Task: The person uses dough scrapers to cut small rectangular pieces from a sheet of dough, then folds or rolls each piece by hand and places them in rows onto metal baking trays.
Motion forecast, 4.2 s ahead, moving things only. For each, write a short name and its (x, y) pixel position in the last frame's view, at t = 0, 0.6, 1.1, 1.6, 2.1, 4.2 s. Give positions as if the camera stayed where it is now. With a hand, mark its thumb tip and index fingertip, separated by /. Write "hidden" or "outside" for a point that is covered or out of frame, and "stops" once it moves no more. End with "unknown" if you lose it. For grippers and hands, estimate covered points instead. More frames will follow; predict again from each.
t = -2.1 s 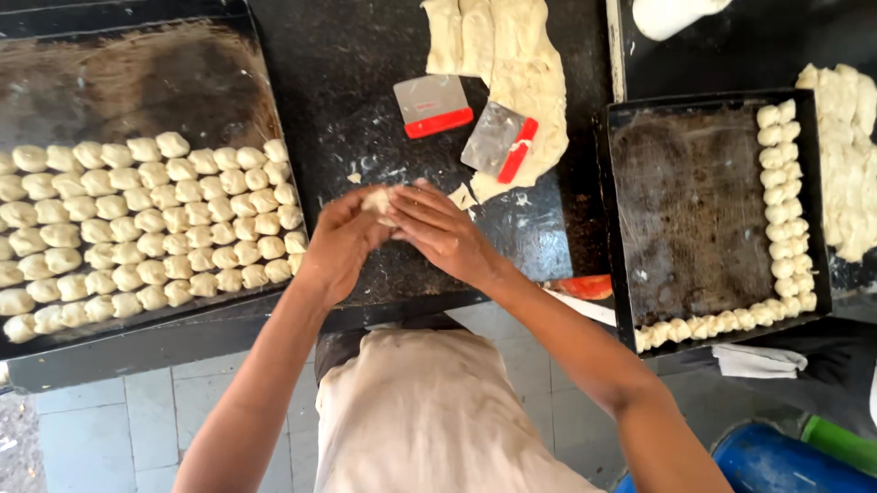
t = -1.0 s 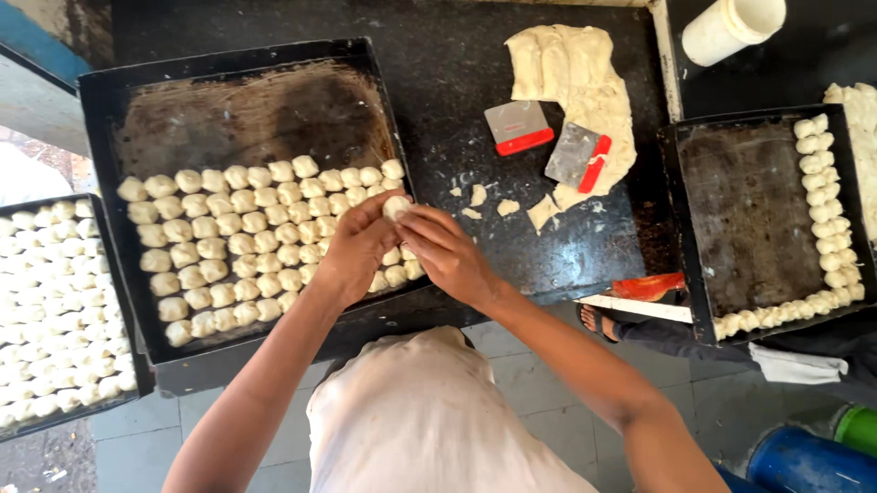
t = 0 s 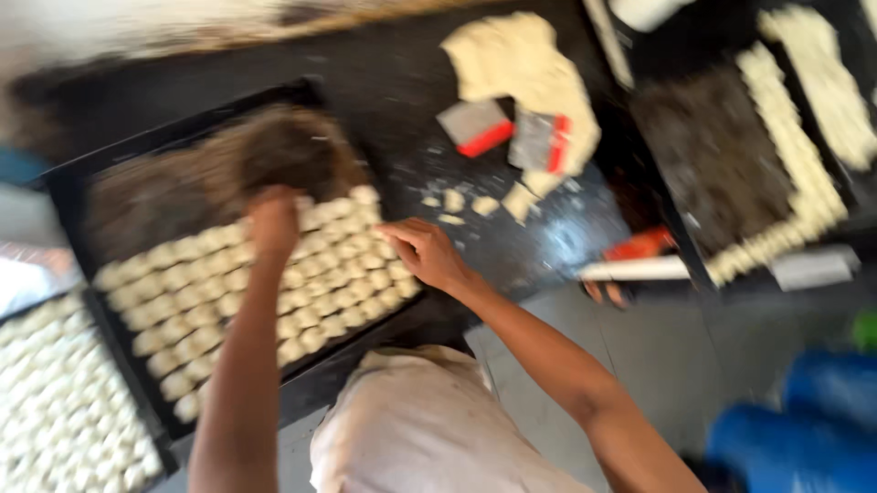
long dough strip: (469, 66) (469, 66) (469, 66) (469, 66) (469, 66) (502, 95)
small dough piece: (519, 201) (428, 210) (472, 231) (450, 245) (429, 245) (340, 192)
left hand: (288, 204)/(299, 194) (438, 219)/(437, 198) (494, 234)/(488, 200) (470, 248)/(469, 237) (445, 245)/(438, 240) (446, 221)/(450, 211)
right hand: (395, 246)/(382, 232) (484, 202)/(487, 181) (498, 227)/(495, 213) (498, 239)/(488, 238) (462, 239)/(449, 234) (484, 125)/(482, 95)

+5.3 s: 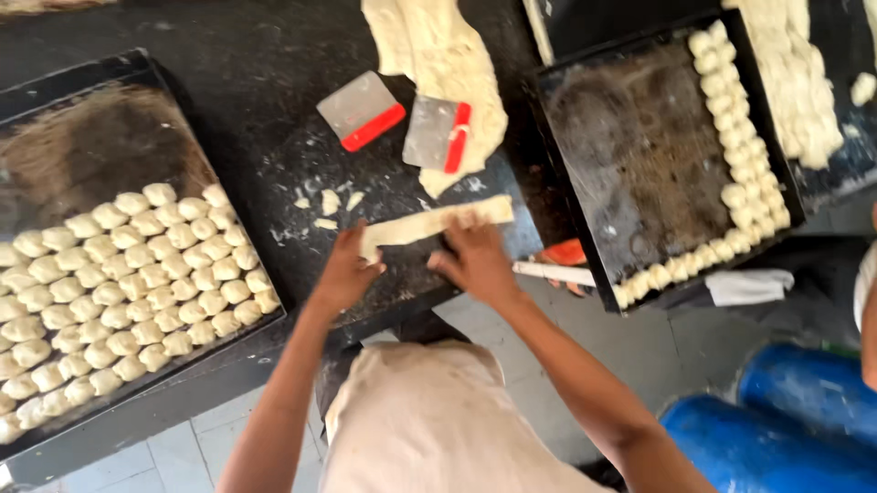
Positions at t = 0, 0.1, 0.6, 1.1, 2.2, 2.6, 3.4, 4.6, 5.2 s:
dough scraper with intact red handle: (362, 111) (362, 111) (362, 111) (343, 211) (486, 218) (394, 115) stops
long dough strip: (436, 222) (431, 219) (404, 232) (393, 226) hidden hidden hidden hidden hidden
small dough piece: hidden hidden hidden hidden (313, 255) (301, 259) (222, 277) outside (140, 221)
left hand: (378, 256)/(367, 220) (370, 250)/(366, 228) (328, 267)/(330, 246) (326, 253)/(322, 243) (331, 261)/(323, 252) (328, 260)/(320, 251) (264, 264)/(267, 253) (93, 217)/(128, 182) (227, 239)/(218, 212)
right hand: (435, 262)/(453, 218) (405, 284)/(428, 218) (360, 189)/(333, 155) (323, 204)/(350, 173) (496, 193)/(520, 183) (342, 267)/(326, 243) (294, 262)/(285, 236) (162, 257)/(126, 227) (350, 257)/(343, 229)

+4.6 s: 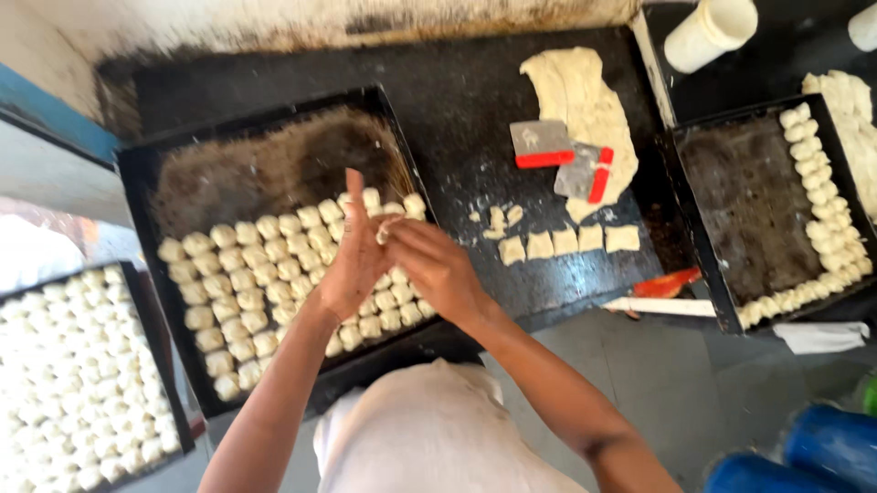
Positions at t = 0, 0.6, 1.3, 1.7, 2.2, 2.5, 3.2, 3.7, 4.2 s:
small dough piece: (388, 230) (412, 216) (458, 201) stops
small dough piece: (511, 249) (495, 247) (509, 236) (520, 246) (520, 245) (525, 253) (504, 275) (515, 262) (497, 269)
left hand: (361, 214)/(368, 189) (417, 241)/(414, 218) (504, 245)/(503, 239) (509, 246)/(506, 243) (532, 259)/(500, 216) (528, 253)/(530, 240) (501, 273)/(493, 263) (523, 276)/(523, 263) (498, 272)/(498, 269)
right hand: (408, 249)/(398, 222) (502, 261)/(499, 237) (522, 211)/(514, 193) (538, 232)/(531, 222) (556, 256)/(559, 220) (551, 262)/(544, 247) (542, 281)/(532, 264) (551, 267)/(540, 256) (515, 274)/(515, 252)

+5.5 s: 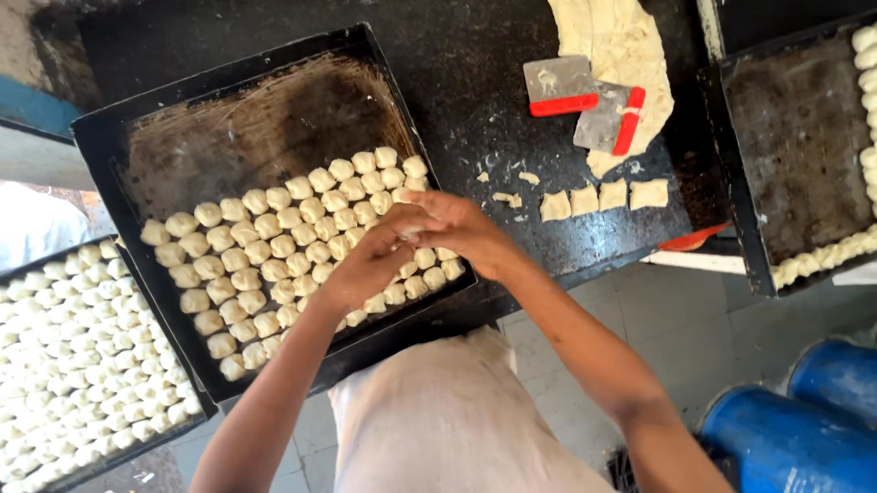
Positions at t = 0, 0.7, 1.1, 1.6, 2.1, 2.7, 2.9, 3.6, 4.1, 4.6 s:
small dough piece: (410, 236) (409, 146) stops
small dough piece: (555, 205) (555, 205) (555, 205) (513, 202) (493, 196) (565, 204) (583, 211) (514, 192) (529, 191) (517, 189)
left hand: (414, 250)/(438, 224) (350, 289)/(344, 266) (411, 263)/(408, 247) (507, 207)/(500, 200) (484, 199)/(479, 186) (557, 225)/(548, 187) (559, 214)/(555, 192) (519, 192)/(511, 179) (516, 204)/(496, 169) (510, 202)/(510, 189)
right hand: (410, 243)/(404, 198) (441, 238)/(430, 227) (534, 224)/(534, 207) (552, 214)/(554, 186) (511, 197)/(501, 188) (554, 213)/(540, 197) (593, 220)/(579, 200) (576, 252)/(571, 239) (541, 197)/(534, 182) (530, 200)/(526, 182)

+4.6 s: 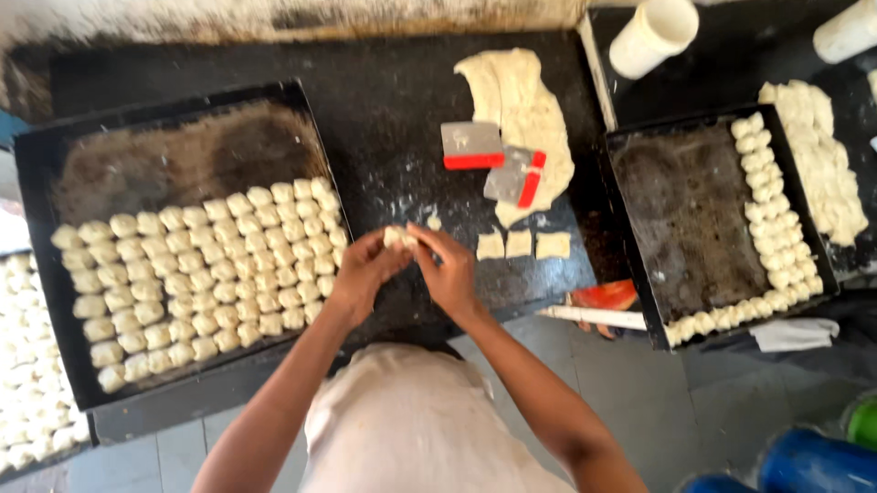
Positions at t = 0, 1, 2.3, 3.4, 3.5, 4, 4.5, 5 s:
small dough piece: (400, 238) (274, 273) hidden hidden hidden (44, 211) stops
small dough piece: (491, 245) (491, 245) (473, 240) (394, 226) (396, 233) (390, 231) (399, 248) (414, 254)
left hand: (400, 252)/(406, 240) (270, 281)/(274, 270) (374, 287)/(380, 265) (393, 237)/(394, 220) (391, 239)/(394, 218) (394, 243)/(390, 226) (389, 252)/(398, 239) (414, 267)/(415, 258)
right hand: (414, 251)/(411, 233) (280, 269)/(267, 247) (475, 252)/(476, 234) (504, 247)/(511, 233) (511, 241)/(519, 227) (420, 251)/(412, 237) (421, 282)/(407, 266) (419, 271)/(415, 251)

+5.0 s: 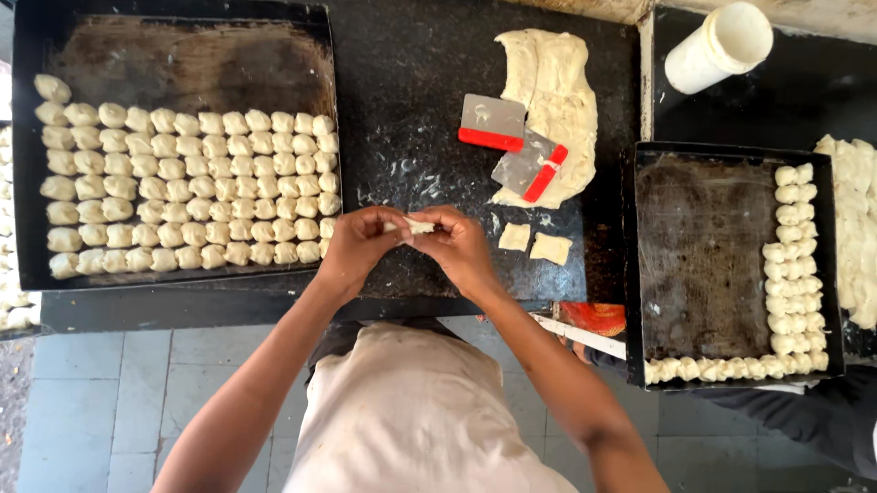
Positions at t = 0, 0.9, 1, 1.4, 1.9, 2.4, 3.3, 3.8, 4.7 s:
small dough piece: (411, 226) (341, 197) (333, 204) (259, 204) (123, 166) (114, 102) stops
small dough piece: (514, 237) (514, 237) (514, 237) (514, 237) (514, 237) (514, 237) (395, 210) (432, 222) (353, 223)
left hand: (406, 237)/(409, 229) (344, 216)/(346, 186) (325, 217)/(326, 189) (246, 206)/(262, 183) (46, 175)/(41, 145) (79, 141)/(66, 109) (397, 210)/(408, 202) (430, 229)/(431, 212) (349, 235)/(337, 227)
right hand: (409, 243)/(411, 222) (359, 244)/(351, 216) (342, 227)/(334, 209) (271, 216)/(245, 203) (107, 145)/(114, 146) (136, 40)/(115, 50) (463, 210)/(463, 191) (450, 252)/(441, 235) (360, 237)/(355, 219)

